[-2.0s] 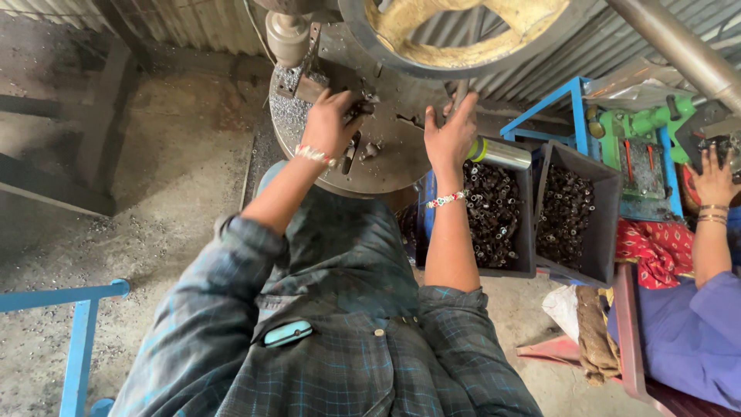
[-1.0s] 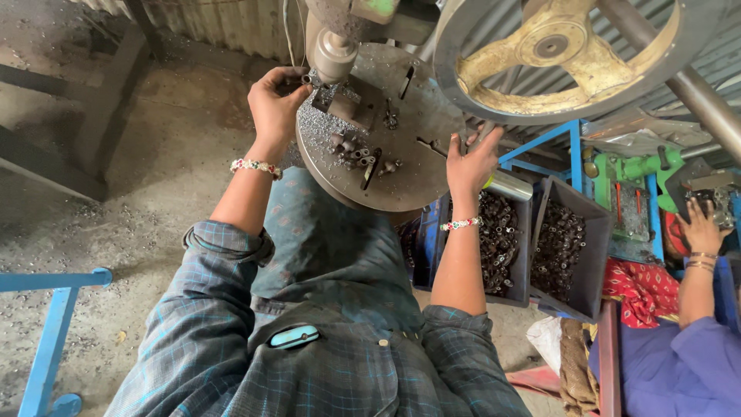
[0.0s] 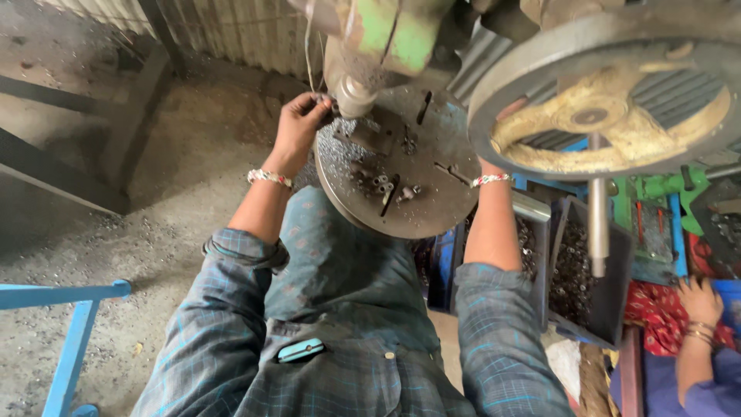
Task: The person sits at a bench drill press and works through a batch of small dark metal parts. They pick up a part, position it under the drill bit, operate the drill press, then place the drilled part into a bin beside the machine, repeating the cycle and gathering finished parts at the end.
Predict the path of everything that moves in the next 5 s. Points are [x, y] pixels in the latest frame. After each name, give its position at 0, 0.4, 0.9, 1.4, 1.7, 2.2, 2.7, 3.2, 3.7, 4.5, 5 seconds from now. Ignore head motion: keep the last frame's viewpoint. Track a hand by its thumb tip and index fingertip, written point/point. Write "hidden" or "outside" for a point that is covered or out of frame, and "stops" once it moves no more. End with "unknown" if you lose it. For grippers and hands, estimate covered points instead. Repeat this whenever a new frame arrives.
steel drill press feed lever: [597, 191] [581, 190] [520, 114] [517, 110] [518, 114] [642, 187] [556, 196] [511, 163] [524, 116] [524, 107] [521, 108]
small dark metal part: [332, 108] [332, 104] [313, 112] [319, 102] [324, 102] [328, 109] [327, 107] [325, 104] [323, 100] [322, 98] [315, 150]
left hand: [330, 97]/[333, 97] [330, 95]/[334, 94] [310, 85]/[303, 105] [316, 68]/[307, 97] [325, 69]/[316, 91] [322, 86]/[326, 95] [332, 81]/[336, 94] [320, 80]/[322, 86] [317, 68]/[319, 83] [321, 61]/[325, 75] [316, 130]/[302, 144]
right hand: [477, 92]/[507, 78] [487, 81]/[522, 72] [467, 160]/[510, 145] [465, 160]/[500, 149] [467, 158]/[504, 149] [466, 136]/[499, 119] [500, 69]/[539, 57] [476, 177]/[500, 173] [473, 163]/[501, 156] [469, 162]/[503, 150] [468, 160]/[505, 148]

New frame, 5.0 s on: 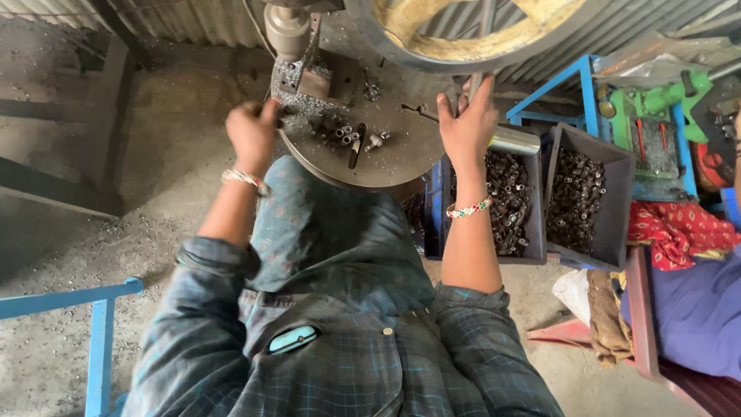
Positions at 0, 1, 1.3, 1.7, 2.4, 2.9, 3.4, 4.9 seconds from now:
steel drill press feed lever: [485, 29] [487, 27] [491, 32] [491, 42] [583, 121] [617, 93] [488, 38] [481, 37]
small dark metal part: hidden [274, 109] [277, 70] [275, 60] [283, 66] [272, 61] [275, 68] [264, 93]
left hand: [278, 93]/[268, 111] [280, 104]/[274, 95] [270, 81]/[266, 71] [263, 57]/[271, 54] [278, 59]/[280, 59] [264, 51]/[265, 54] [267, 50]/[267, 66] [254, 90]/[255, 98]
right hand: [439, 97]/[475, 77] [441, 96]/[472, 85] [444, 96]/[478, 76] [446, 97]/[472, 90] [440, 33]/[478, 2] [431, 57]/[457, 37] [439, 99]/[481, 73] [436, 100]/[477, 85]

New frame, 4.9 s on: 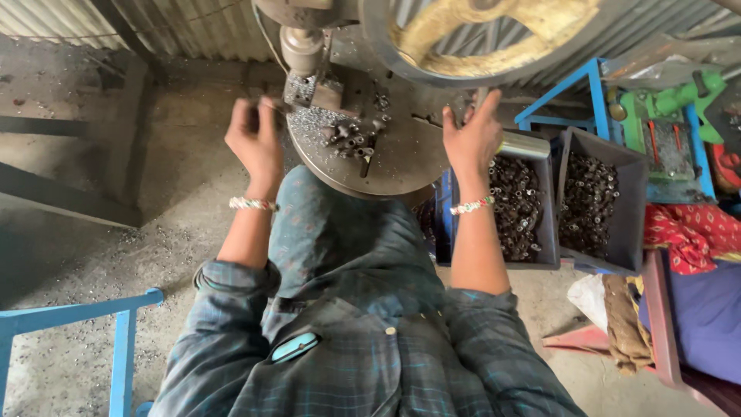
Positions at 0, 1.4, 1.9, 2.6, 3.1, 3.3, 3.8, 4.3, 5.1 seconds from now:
steel drill press feed lever: [489, 46] [492, 40] [498, 43] [569, 127] [668, 51] [498, 49] [493, 54] [543, 131] [481, 90]
small dark metal part: hidden [262, 119] [294, 81] [292, 77] [260, 65] [278, 72] [292, 89] [295, 83] hidden
left hand: [269, 104]/[270, 111] [274, 112]/[270, 115] [290, 92]/[284, 79] [295, 67]/[297, 69] [239, 49]/[248, 54] [260, 56]/[258, 76] [291, 66]/[289, 81] [296, 58]/[295, 73] [350, 143]/[343, 134]
right hand: [445, 108]/[485, 93] [449, 107]/[484, 93] [452, 109]/[486, 94] [455, 29]/[492, 6] [448, 95]/[481, 74] [449, 112]/[484, 93] [442, 102]/[475, 89] [463, 9]/outside [445, 113]/[483, 95]

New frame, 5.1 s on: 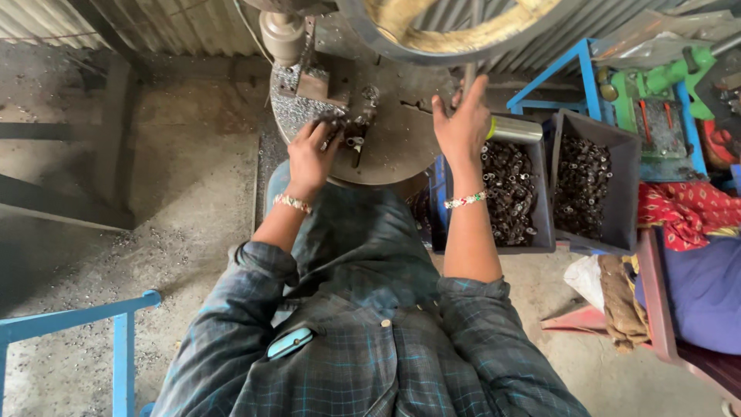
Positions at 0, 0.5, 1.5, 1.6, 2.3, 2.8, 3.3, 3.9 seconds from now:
steel drill press feed lever: [470, 74] [464, 69] [473, 70] [473, 69] [460, 67] [457, 62] [450, 61] [397, 32]
handful of small dark metal parts: [345, 129] [329, 125] [348, 132] [347, 128] [359, 131] [353, 132] [314, 162] hidden
left hand: [340, 134]/[333, 125] [372, 109]/[366, 101] [343, 125]/[335, 105] [366, 139]/[340, 104] [372, 143]/[351, 106] [363, 142]/[353, 109] [284, 142]/[300, 145] [459, 200]/[459, 210]
right hand: [435, 99]/[472, 79] [431, 99]/[468, 76] [439, 97]/[473, 76] [439, 97]/[470, 78] [429, 96]/[469, 74] [427, 96]/[462, 76] [420, 96]/[457, 74] [380, 101]/[411, 73]

